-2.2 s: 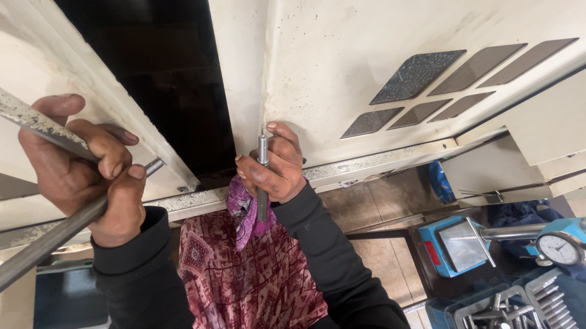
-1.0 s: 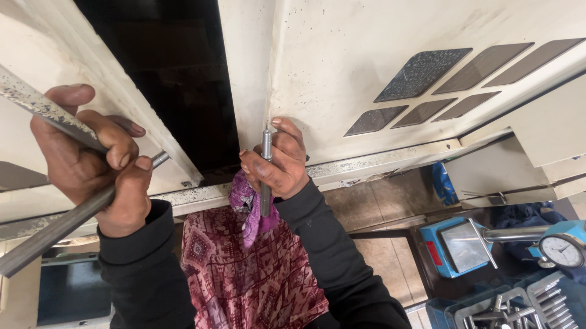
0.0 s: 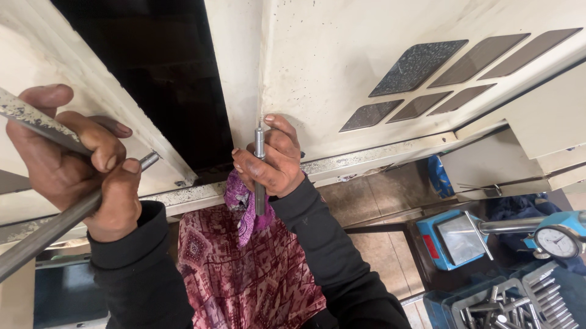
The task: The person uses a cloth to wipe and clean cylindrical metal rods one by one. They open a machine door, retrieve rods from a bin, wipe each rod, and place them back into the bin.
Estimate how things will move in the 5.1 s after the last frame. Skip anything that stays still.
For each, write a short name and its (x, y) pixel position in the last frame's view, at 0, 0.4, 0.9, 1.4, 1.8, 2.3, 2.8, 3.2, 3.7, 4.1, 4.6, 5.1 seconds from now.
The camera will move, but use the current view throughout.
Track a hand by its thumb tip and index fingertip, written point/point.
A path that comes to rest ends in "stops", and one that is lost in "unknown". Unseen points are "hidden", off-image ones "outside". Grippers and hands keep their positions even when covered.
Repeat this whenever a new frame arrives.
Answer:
left hand: (130, 152)/(65, 109) (130, 154)/(67, 111) (134, 152)/(71, 113) (134, 149)/(71, 110) (134, 151)/(71, 111) (134, 154)/(70, 112) (135, 151)/(70, 112) (134, 153)/(70, 112) (135, 153)/(72, 111) (137, 151)/(75, 109) (138, 150)/(76, 107) (139, 153)/(80, 108)

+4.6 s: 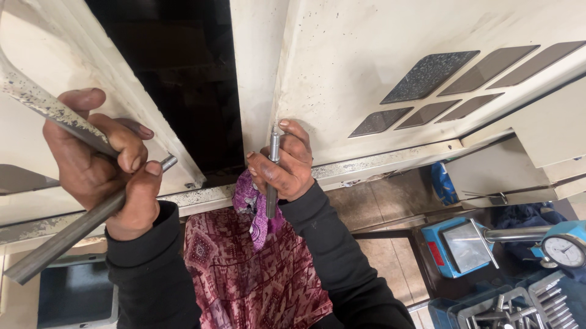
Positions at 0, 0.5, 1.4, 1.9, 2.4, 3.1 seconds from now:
cream sliding door with warning labels: (71, 80) (72, 81) outside outside outside outside
cream sliding door with six windows: (404, 77) (404, 78) (506, 51) outside (423, 100) (423, 100)
purple patterned cloth: (255, 208) (254, 209) (322, 186) (396, 166) (422, 156) (422, 156)
dull steel rod: (93, 218) (94, 217) outside hidden hidden (111, 216)
steel rod with machined end: (273, 175) (273, 176) (368, 149) (457, 121) (342, 142) (190, 169)
left hand: (154, 149)/(98, 107) (155, 153)/(101, 108) (29, 174)/outside outside outside (139, 197)/(155, 192)
right hand: (253, 152)/(246, 156) (255, 155)/(247, 158) (364, 126)/(364, 124) (455, 98)/(455, 99) (327, 184)/(319, 175) (202, 172)/(193, 159)

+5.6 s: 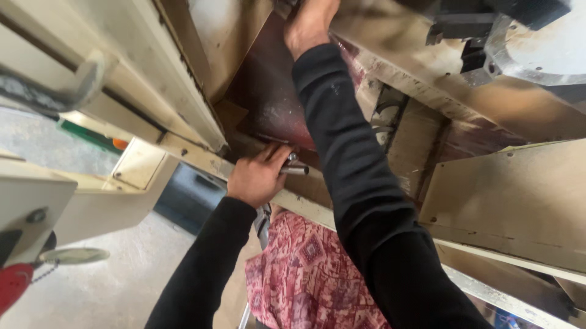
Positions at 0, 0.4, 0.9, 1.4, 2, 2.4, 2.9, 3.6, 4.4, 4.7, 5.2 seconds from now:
steel rod with machined end: (293, 170) (291, 168) (284, 164) (296, 165) outside (548, 299) (548, 301) (560, 282) outside outside hidden
steel rod with machined end: (291, 157) (289, 156) (285, 154) (277, 161) outside outside outside (455, 265) (449, 274) (444, 273) (445, 277)
shiny machined steel rod: outside outside outside outside outside outside outside (486, 280) (476, 279) stops
left hand: (284, 173)/(290, 147) (281, 174)/(288, 146) (277, 168)/(288, 144) (288, 158)/(295, 149) outside/(568, 325) outside outside (448, 266)/(455, 253) (431, 275)/(455, 260) (428, 274)/(451, 258) (430, 276)/(452, 263)
right hand: outside outside outside (320, 184)/(326, 164) (553, 313)/(568, 310) (532, 289)/(542, 283) (535, 292)/(543, 285) (528, 274)/(566, 259) outside outside unknown

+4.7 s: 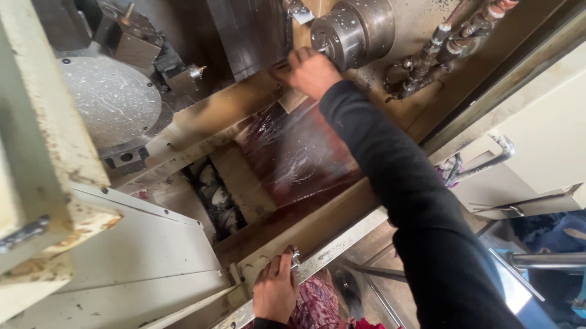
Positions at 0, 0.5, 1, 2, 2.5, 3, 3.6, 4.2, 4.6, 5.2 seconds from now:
cream sliding door with six windows: (517, 110) (517, 110) (517, 110) (517, 110) (517, 110) (517, 110) (550, 88) (387, 203) outside outside
purple patterned cloth: (446, 175) (446, 175) (446, 175) (446, 175) (446, 175) (446, 175) (420, 192) (330, 252) (288, 265) (270, 270)
steel rod with machined end: (300, 58) hidden hidden (317, 54) (315, 54) (315, 54) (315, 54) hidden hidden hidden
steel rod with machined end: (294, 262) (294, 267) (294, 268) (301, 259) (305, 257) (305, 254) (301, 245) (283, 317) outside outside
shiny machined steel rod: (296, 255) (295, 258) (295, 258) (300, 253) (302, 250) (302, 249) (299, 244) outside outside outside
left hand: (292, 273)/(289, 245) (291, 275)/(288, 251) (292, 278)/(289, 251) (298, 269)/(295, 244) (301, 266)/(298, 242) (303, 260)/(298, 240) (299, 252)/(294, 233) (268, 311)/(275, 290) outside outside

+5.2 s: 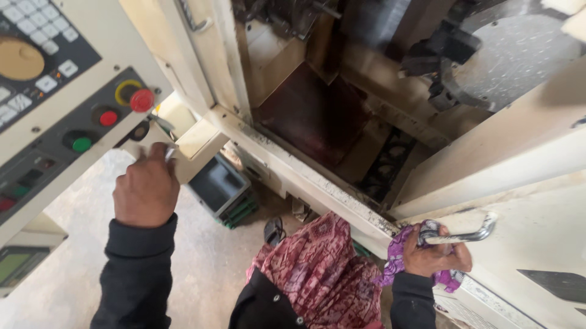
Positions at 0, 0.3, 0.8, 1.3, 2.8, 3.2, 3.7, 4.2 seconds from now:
cream sliding door with warning labels: (197, 46) (191, 13) outside (287, 18) (361, 175) hidden hidden hidden
purple patterned cloth: (403, 251) (400, 252) (402, 240) (400, 242) (439, 280) stops
steel rod with machined end: (169, 154) (205, 42) (250, 61) (349, 138) (387, 304) (447, 273) stops
shiny machined steel rod: (271, 107) (212, 35) (258, 64) (355, 143) (389, 328) outside outside outside
left hand: (175, 161)/(167, 150) (222, 43)/(220, 32) (264, 52)/(257, 37) (356, 145)/(361, 137) (393, 322)/(400, 326) (440, 281)/(450, 284) stops
right hand: (422, 223)/(444, 226) (418, 220)/(444, 225) (418, 216)/(435, 217) (417, 215)/(443, 211) outside outside outside outside

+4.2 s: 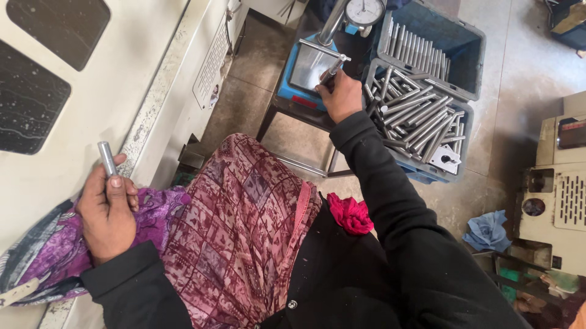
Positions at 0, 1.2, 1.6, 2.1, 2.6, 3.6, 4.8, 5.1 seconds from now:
steel rod with machined end: (110, 166) (111, 166) (126, 171) (233, 170) (328, 67) (330, 56) (319, 177) (356, 169)
shiny machined steel rod: (331, 72) (332, 63) (316, 89) (248, 165) (102, 177) (101, 181) (312, 170) (351, 159)
left hand: (118, 175)/(124, 159) (118, 175)/(122, 157) (135, 175)/(144, 165) (238, 166)/(243, 157) (121, 171)/(122, 162) (119, 175)/(120, 164) (271, 182)/(279, 174) (264, 184)/(272, 179)
right hand: (317, 87)/(326, 80) (316, 66)/(330, 58) (301, 95)/(303, 95) (254, 180)/(256, 172) (312, 76)/(326, 64) (318, 65)/(327, 58) (307, 184)/(302, 177) (347, 174)/(344, 168)

